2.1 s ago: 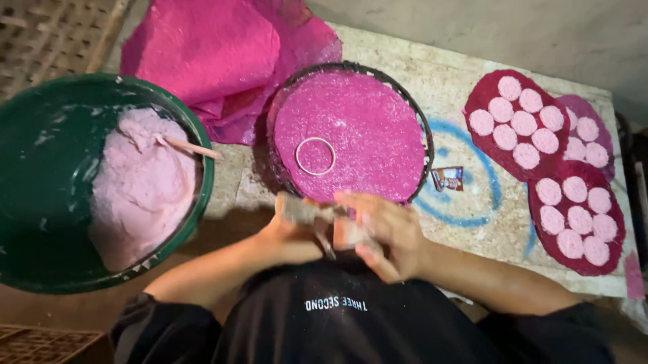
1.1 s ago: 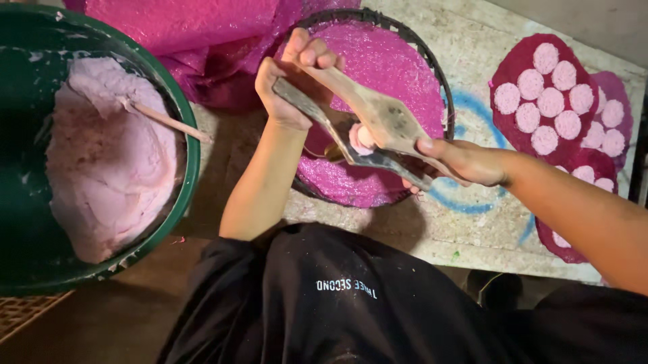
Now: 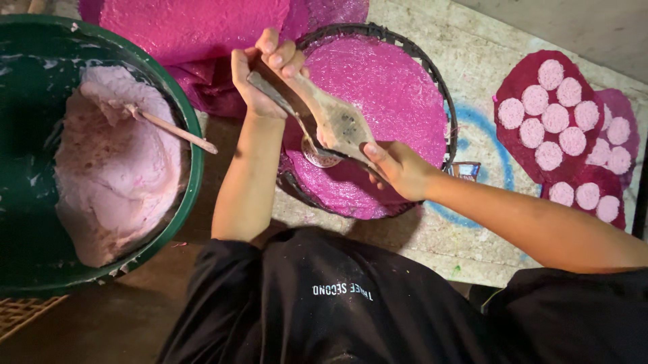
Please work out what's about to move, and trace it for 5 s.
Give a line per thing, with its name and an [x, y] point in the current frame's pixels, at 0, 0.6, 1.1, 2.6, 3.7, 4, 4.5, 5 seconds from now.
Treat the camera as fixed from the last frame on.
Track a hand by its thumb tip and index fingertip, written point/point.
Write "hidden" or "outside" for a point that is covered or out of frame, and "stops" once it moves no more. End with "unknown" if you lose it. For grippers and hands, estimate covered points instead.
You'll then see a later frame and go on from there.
wooden dough press with brass cylinder: [332, 125] [344, 116] [398, 118] [474, 159] [348, 133] [336, 128] [343, 125] [352, 119]
left hand: [248, 47]/[264, 53] [269, 42]/[285, 45] [316, 164]/[300, 97] [321, 166]/[322, 151] [265, 78]/[282, 93] [239, 62]/[262, 82] [260, 60]/[283, 77] [289, 89]/[322, 114]
right hand: [368, 145]/[371, 175] [382, 133]/[384, 163] [436, 182]/[391, 153] [494, 223]/[444, 176] [380, 140]/[399, 162] [364, 140]/[369, 157] [380, 132]/[384, 151] [394, 136]/[392, 150]

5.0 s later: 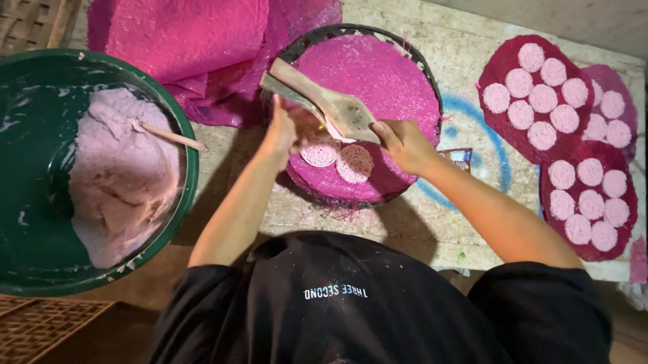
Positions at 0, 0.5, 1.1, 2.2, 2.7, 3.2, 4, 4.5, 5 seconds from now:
wooden dough press with brass cylinder: [336, 113] [388, 100] [453, 141] [183, 337] [83, 211] [60, 203] [44, 190] outside outside
thin pale ring mold: [320, 147] [314, 141] [316, 140] [246, 109] stops
wooden dough stick: [171, 136] [171, 136] [171, 136] [171, 136] [171, 136] [171, 136] [171, 136] [171, 136] [145, 81]
left hand: [277, 94]/[312, 115] [295, 166]/[302, 148] [317, 166]/[301, 107] [150, 286]/[153, 268] [144, 230]/[157, 212] [98, 235]/[91, 208] [89, 221]/[71, 200] [23, 242]/[6, 240] outside
right hand: [376, 124]/[378, 140] [417, 136]/[394, 153] [466, 182]/[428, 182] outside/[262, 321] [112, 136]/[46, 129] [98, 218]/[19, 240] [189, 181]/[186, 172] [241, 171]/[216, 150] [154, 91]/[163, 85]

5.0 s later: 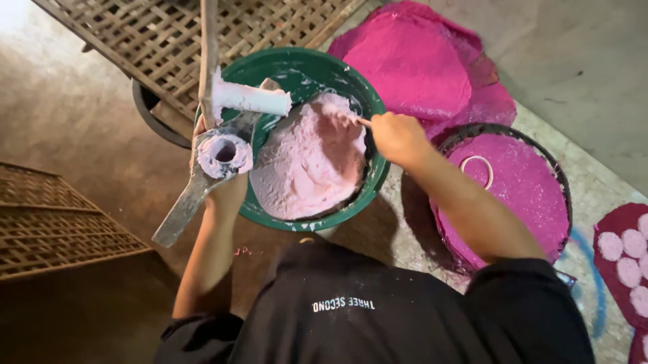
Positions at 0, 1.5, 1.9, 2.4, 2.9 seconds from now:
wooden dough press with brass cylinder: [223, 136] [286, 105] [292, 116] [283, 138] [291, 141]
wooden dough stick: [369, 123] [355, 142] [376, 146] [352, 154] [341, 153]
left hand: [242, 145]/[226, 127] [301, 121]/[281, 80] [292, 111]/[276, 73] [306, 152]/[293, 122] [308, 150]/[300, 123]
right hand: [371, 132]/[376, 131] [356, 148]/[350, 123] [378, 149]/[363, 137] [392, 171]/[390, 162] [361, 166]/[358, 157]

